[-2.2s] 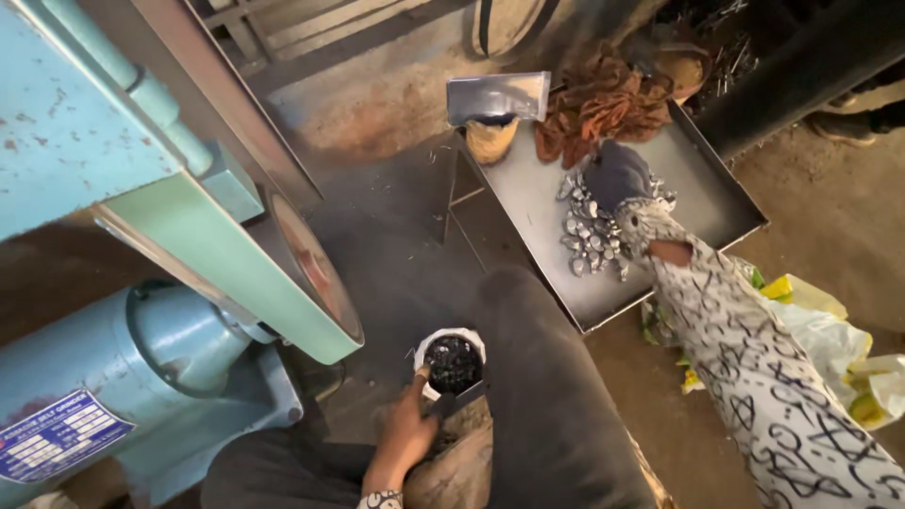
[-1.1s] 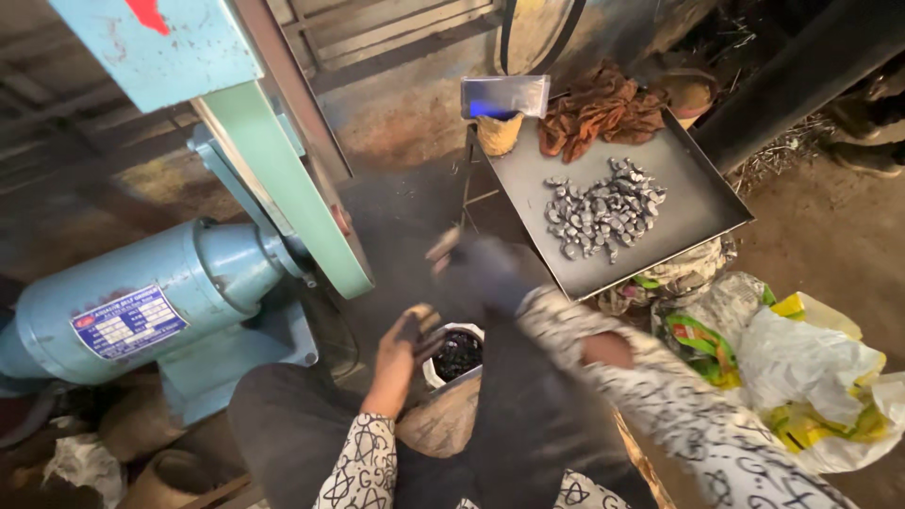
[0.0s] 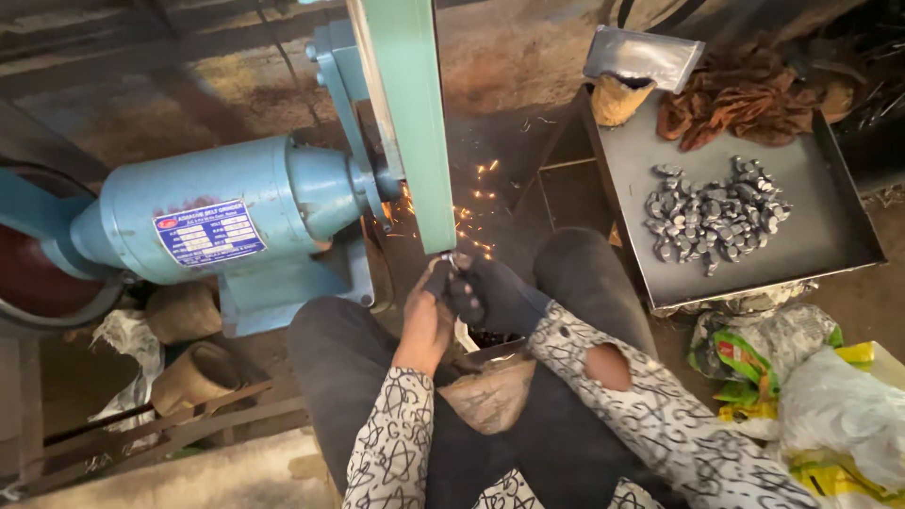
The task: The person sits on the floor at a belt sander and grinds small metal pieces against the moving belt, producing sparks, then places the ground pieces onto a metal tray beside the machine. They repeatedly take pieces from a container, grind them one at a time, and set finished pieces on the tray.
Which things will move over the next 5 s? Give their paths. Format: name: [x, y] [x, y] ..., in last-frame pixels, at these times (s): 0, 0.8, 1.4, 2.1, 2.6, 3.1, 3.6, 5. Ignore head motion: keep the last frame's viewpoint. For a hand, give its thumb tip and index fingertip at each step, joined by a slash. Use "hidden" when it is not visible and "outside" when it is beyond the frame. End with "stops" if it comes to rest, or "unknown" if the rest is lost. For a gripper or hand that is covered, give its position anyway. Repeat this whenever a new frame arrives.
small shiny metal piece: [448, 259] [471, 249] [457, 247] [448, 259] hidden hidden hidden hidden
small shiny metal piece: hidden hidden hidden hidden hidden [452, 288] [445, 255] [456, 249]
left hand: [439, 266]/[452, 262] [460, 271]/[468, 252] [451, 274]/[456, 249] [450, 270]/[455, 262] [494, 344]/[490, 308] [436, 292]/[441, 273] [437, 267]/[450, 263] [444, 272]/[456, 255]
right hand: [456, 262]/[454, 278] [475, 249]/[469, 258] [467, 236]/[461, 248] [463, 271]/[462, 278] [667, 157]/[673, 151] [458, 300]/[463, 288] [456, 256]/[455, 268] [470, 242]/[464, 249]

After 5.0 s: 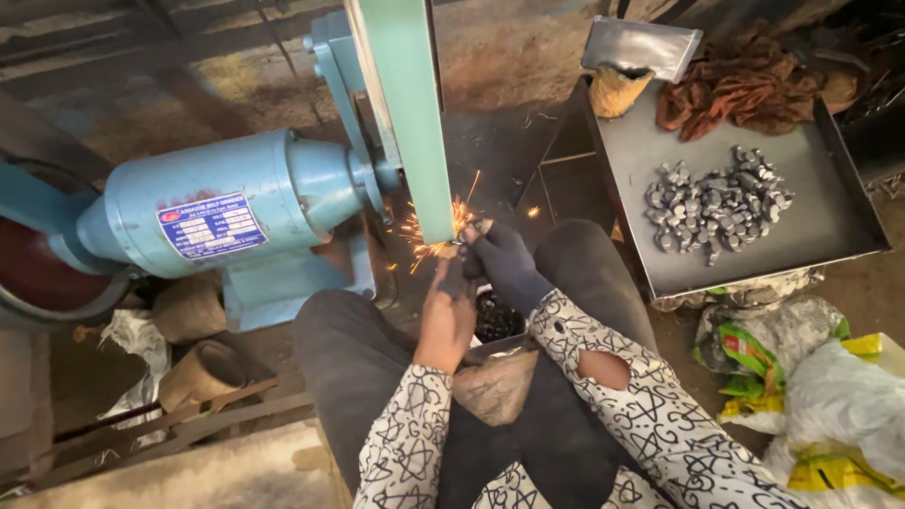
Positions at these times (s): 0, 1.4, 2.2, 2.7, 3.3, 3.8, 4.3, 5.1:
small shiny metal piece: hidden [515, 231] [447, 249] [460, 245] [457, 263] [459, 263] [462, 260] hidden
left hand: [445, 265]/[457, 248] [477, 308]/[482, 262] [440, 257]/[454, 252] [447, 265]/[452, 249] [440, 267]/[448, 254] [459, 274]/[456, 250] [459, 296]/[455, 257] [488, 292]/[487, 244]
right hand: [470, 235]/[465, 242] [523, 228]/[527, 224] [455, 258]/[458, 271] [464, 249]/[462, 254] [461, 271]/[464, 263] [473, 276]/[474, 274] [482, 280]/[480, 265] [545, 219]/[545, 199]

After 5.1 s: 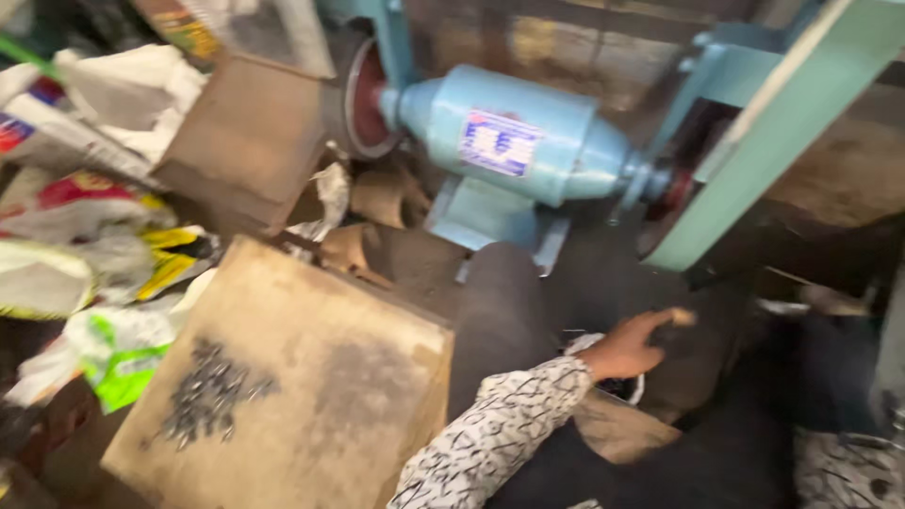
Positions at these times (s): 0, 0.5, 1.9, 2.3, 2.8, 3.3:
small shiny metal piece: hidden hidden [657, 309] [668, 286] [652, 289] hidden
left hand: [668, 349]/[702, 308] [631, 300]/[644, 304] [640, 306]/[653, 296] [645, 297]/[660, 291] [633, 307]/[647, 293] [645, 376]/[650, 344]
right hand: [780, 326]/[794, 307] [655, 320]/[645, 324] [670, 314]/[656, 329] [690, 281]/[675, 287] [659, 307]/[642, 315] [804, 335]/[804, 330]

